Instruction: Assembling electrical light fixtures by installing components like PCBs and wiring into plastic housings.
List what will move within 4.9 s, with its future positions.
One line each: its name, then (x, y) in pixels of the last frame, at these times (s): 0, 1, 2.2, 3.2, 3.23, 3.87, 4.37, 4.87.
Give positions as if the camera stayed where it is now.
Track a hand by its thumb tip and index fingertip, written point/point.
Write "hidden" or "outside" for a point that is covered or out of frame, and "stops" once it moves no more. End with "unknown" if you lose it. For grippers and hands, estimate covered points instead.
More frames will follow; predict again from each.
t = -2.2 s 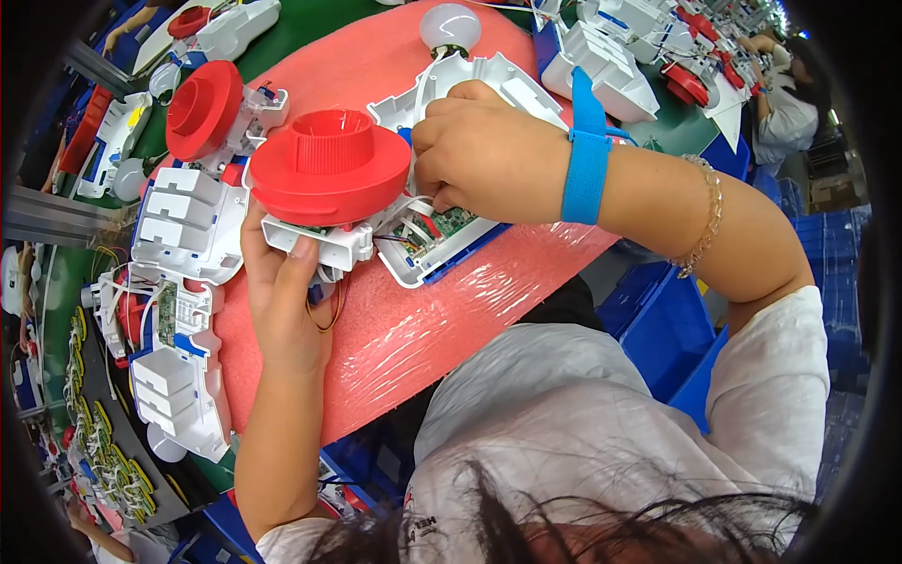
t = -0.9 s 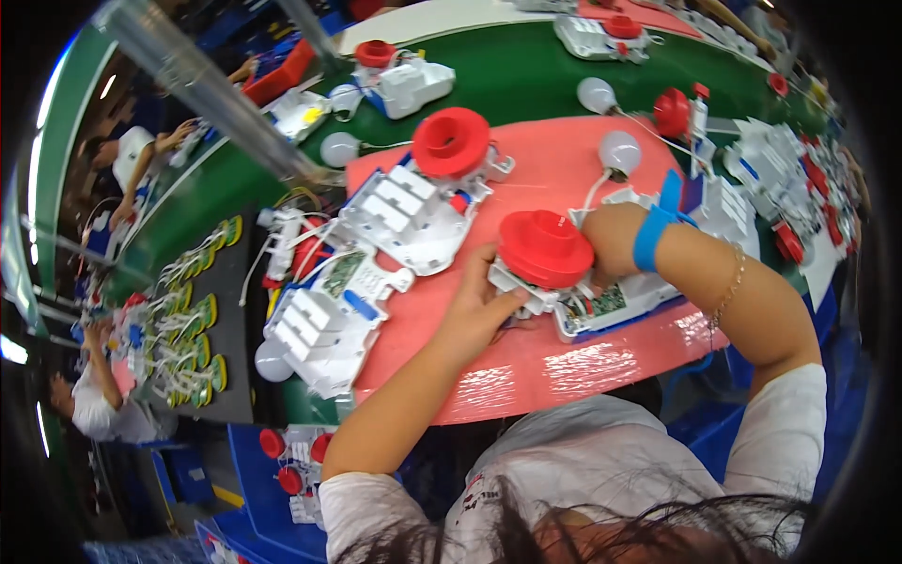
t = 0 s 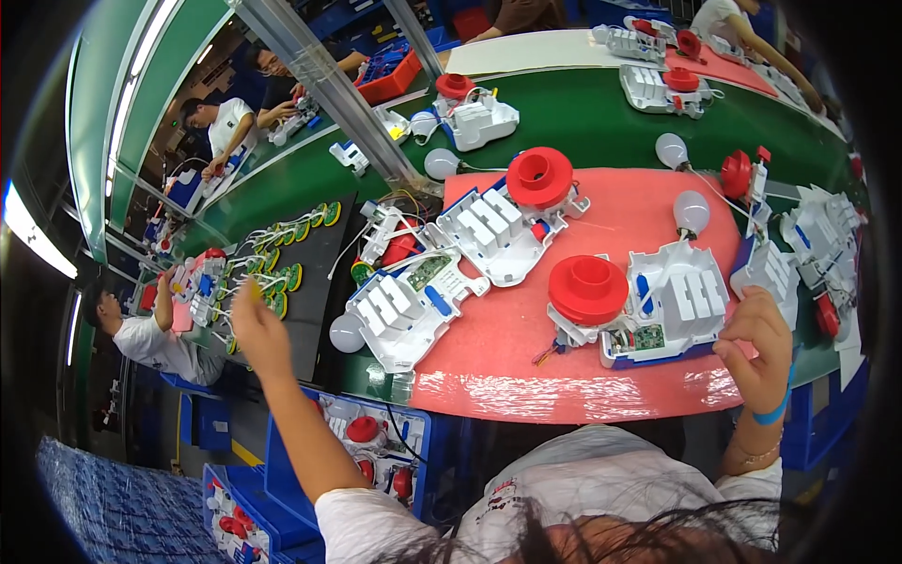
white and blue plastic housing with circuit board: (668, 303) (668, 303) (668, 303) (668, 303) (668, 303) (717, 225) (691, 92) (498, 49)
red round head with white motor mount: (586, 296) (586, 296) (586, 296) (586, 296) (586, 296) (603, 197) (650, 50) (608, 39)
yellow disc with white cable: hidden (674, 188) (682, 250) (659, 229) (649, 228) hidden hidden hidden
left hand: (256, 304)/(249, 282) (687, 180)/(690, 159) (739, 249)/(728, 186) (664, 256)/(701, 210) (653, 254)/(688, 207) (571, 150)/(579, 151) (523, 146)/(524, 135) (234, 132)/(231, 101)
right hand: (717, 350)/(731, 338) (662, 311)/(660, 306) (657, 325)/(661, 312) (663, 325)/(658, 313) (668, 329)/(667, 313) (760, 257)/(768, 205) (688, 101)/(702, 91) (556, 126)/(552, 113)

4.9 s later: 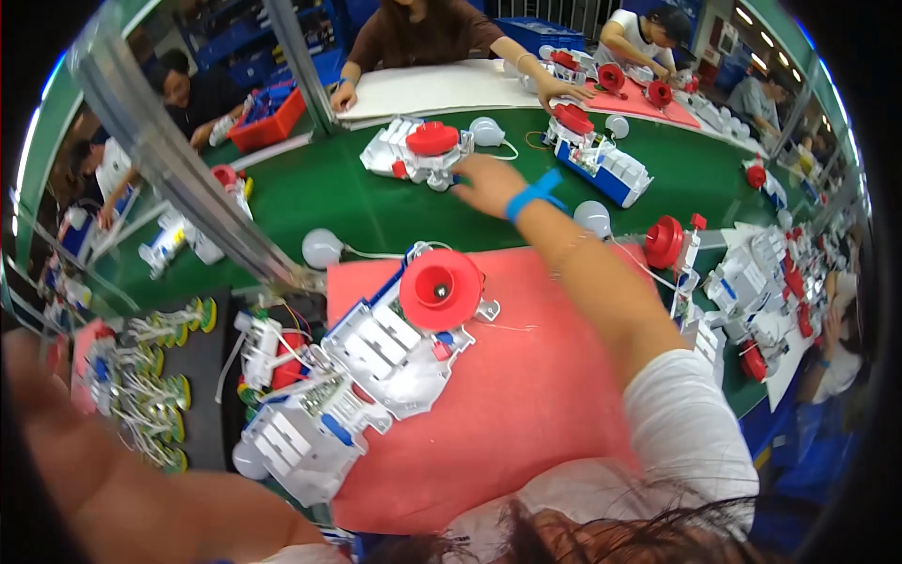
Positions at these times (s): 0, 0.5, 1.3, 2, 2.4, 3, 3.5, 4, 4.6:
white and blue plastic housing with circuit board: (397, 149) (404, 156) (568, 423) (571, 459) (580, 440) (568, 434) (568, 419) (565, 424) (589, 446)
red round head with white motor mount: (434, 145) (451, 140) (633, 367) (636, 388) (599, 330) (601, 324) stops
yellow disc with white cable: hidden hidden hidden hidden hidden hidden hidden (189, 369) (556, 300)
left hand: (66, 418)/(43, 337) (87, 522)/(47, 422) (538, 387)/(544, 349) (615, 433)/(659, 369) (622, 387)/(593, 317) (612, 364)/(593, 317) (212, 390)/(198, 364) (186, 375)/(174, 353) (562, 282)/(548, 185)
right hand: (464, 187)/(460, 169) (455, 182)/(451, 167) (631, 442)/(642, 431) (633, 456)/(641, 442) (635, 464)/(640, 453) (623, 456)/(631, 433) (635, 450)/(641, 430) (630, 447)/(638, 431) (681, 414)/(687, 373)

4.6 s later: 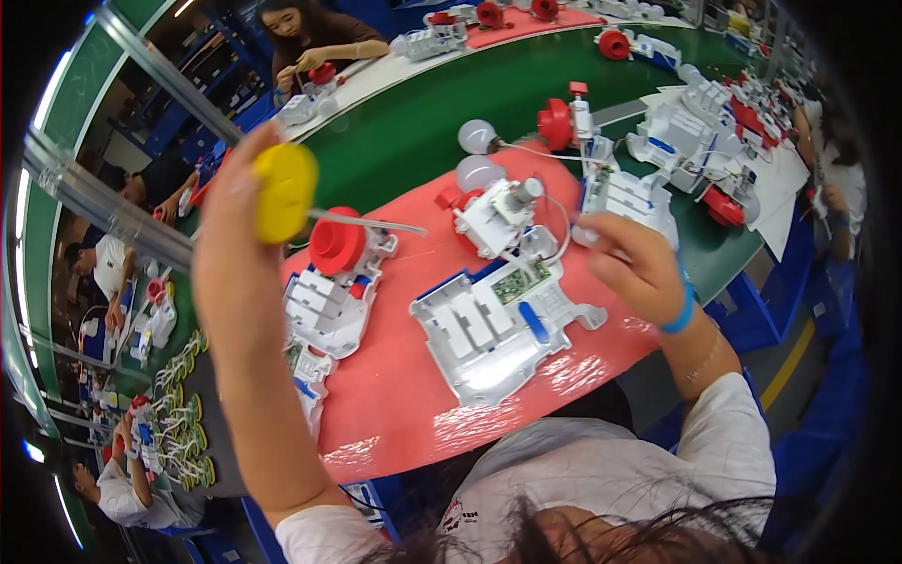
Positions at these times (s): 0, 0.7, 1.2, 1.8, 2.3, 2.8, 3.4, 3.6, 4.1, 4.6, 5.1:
white and blue plastic housing with circuit board: (493, 327) (493, 327) (493, 327) (493, 327) (493, 327) (499, 325) (323, 102) (342, 99) (381, 121) (351, 152) (351, 152)
red round head with white motor mount: (492, 216) (492, 216) (492, 216) (492, 216) (492, 216) (492, 216) (347, 93) (341, 63) (329, 94) (311, 142) (311, 142)
yellow disc with white cable: (283, 192) (514, 157) (458, 205) (452, 231) (409, 270) (430, 305) (292, 86) hidden hidden hidden (323, 174)
left hand: (225, 178)/(253, 137) (513, 107)/(518, 120) (449, 170)/(468, 173) (447, 202)/(461, 190) (443, 270)/(426, 232) (478, 335)/(464, 272) (321, 81)/(299, 73) (353, 85)/(321, 73) (399, 101)/(371, 89) (426, 103)/(409, 82) (600, 225)/(572, 189)
right hand: (592, 265)/(576, 218) (513, 275)/(510, 266) (512, 294)/(503, 286) (515, 301)/(514, 293) (506, 308)/(502, 301) (578, 249)/(570, 233) (649, 268)/(648, 249) (631, 292)/(627, 276) (634, 267)/(626, 245) (626, 278)/(623, 258) (648, 253)/(649, 227)

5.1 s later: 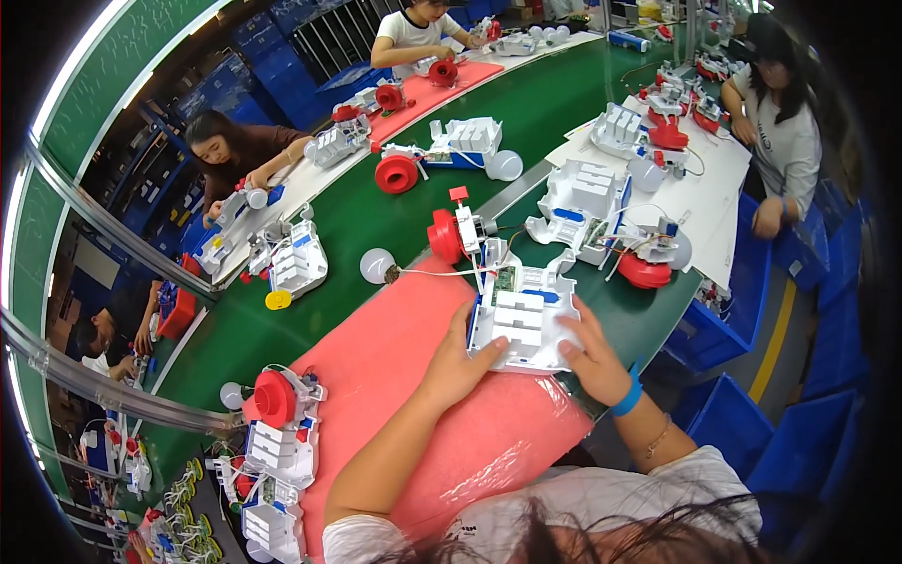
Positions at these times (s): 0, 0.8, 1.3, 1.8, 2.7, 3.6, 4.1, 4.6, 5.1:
white and blue plastic housing with circuit board: (524, 317) (399, 462) (412, 461) (409, 466) (392, 497) stops
red round head with white motor mount: (455, 234) (398, 345) (409, 346) (409, 346) (415, 354) (380, 371) (375, 366) (381, 371) (383, 369)
white and blue housing with red head and bulb: (457, 145) (457, 145) (437, 163) (493, 237) (516, 273) stops
left hand: (502, 340)/(474, 303) (352, 462)/(351, 434) (359, 456)/(361, 440) (355, 452)/(360, 436) (413, 372)/(383, 339) (370, 403)/(330, 367) (361, 399)/(319, 370) (369, 406)/(324, 372) (369, 405)/(328, 373)
right hand: (561, 349)/(559, 320) (481, 293)/(473, 268) (443, 192)/(453, 177) (499, 269)/(519, 257) (470, 497)/(450, 483) (427, 442)/(419, 437) (430, 447)/(422, 437) (425, 440)/(421, 431) (425, 440)/(423, 433)

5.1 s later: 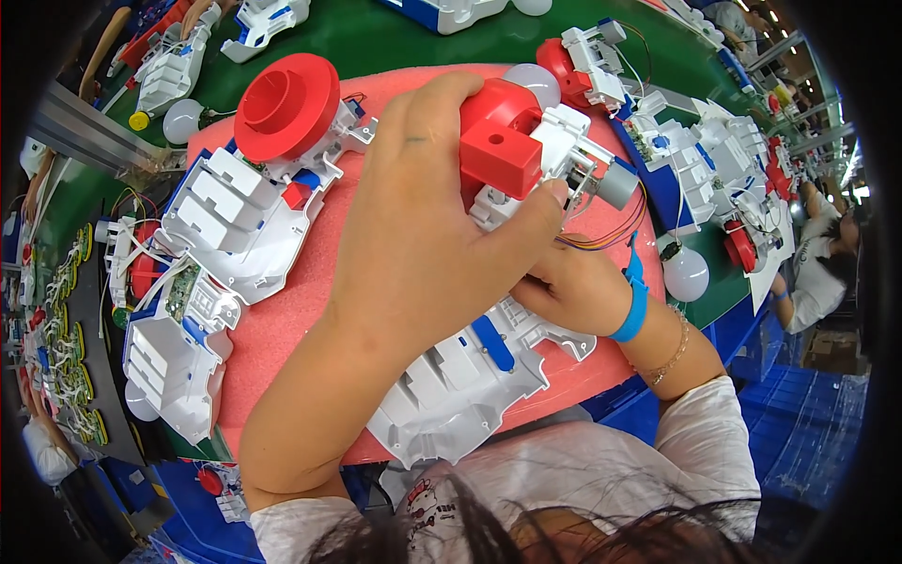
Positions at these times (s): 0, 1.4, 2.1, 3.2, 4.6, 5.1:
red round head with white motor mount: (526, 148) (524, 158) (543, 165) (551, 179) (483, 153) (482, 161)
left hand: (524, 186)/(475, 90) (526, 198)/(482, 97) (550, 217)/(509, 102) (571, 250)/(529, 118) (495, 181)/(444, 103) (500, 189)/(463, 107)
right hand: (509, 287)/(510, 274) (505, 291)/(498, 270) (540, 301)/(507, 285) (544, 278)/(537, 271) (491, 285)/(509, 276) (507, 296)/(507, 283)

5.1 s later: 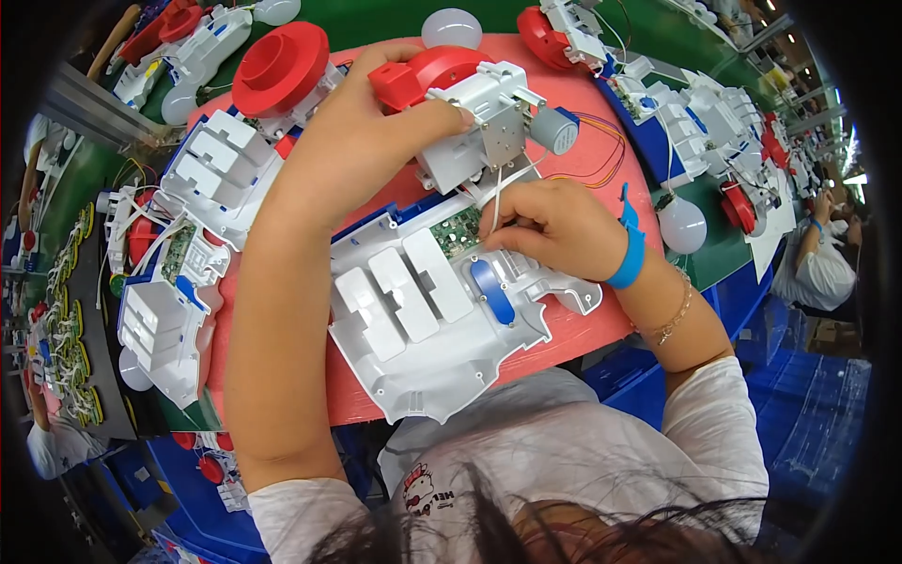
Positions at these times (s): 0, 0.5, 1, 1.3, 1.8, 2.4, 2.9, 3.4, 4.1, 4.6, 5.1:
red round head with white motor mount: (462, 110) (461, 104) (482, 106) (473, 116) (472, 118) (471, 116) (463, 116) (485, 115) (478, 118) (447, 126) (457, 122)
left hand: (473, 115)/(439, 57) (463, 119)/(425, 62) (456, 140)/(430, 63) (425, 138)/(407, 63) (436, 140)/(406, 63) (441, 135)/(408, 68) (428, 132)/(401, 68) (455, 132)/(433, 69) (477, 123)/(430, 76) (410, 134)/(389, 78) (128, 213)/(99, 179)
right hand: (496, 242)/(495, 228) (493, 248)/(499, 230) (473, 243)/(470, 235) (460, 244)/(459, 238) (460, 246)/(460, 232) (473, 243)/(469, 236) (477, 256)/(471, 238) (511, 257)/(479, 237) (522, 258)/(485, 239) (478, 260)/(467, 244) (516, 264)/(494, 251)

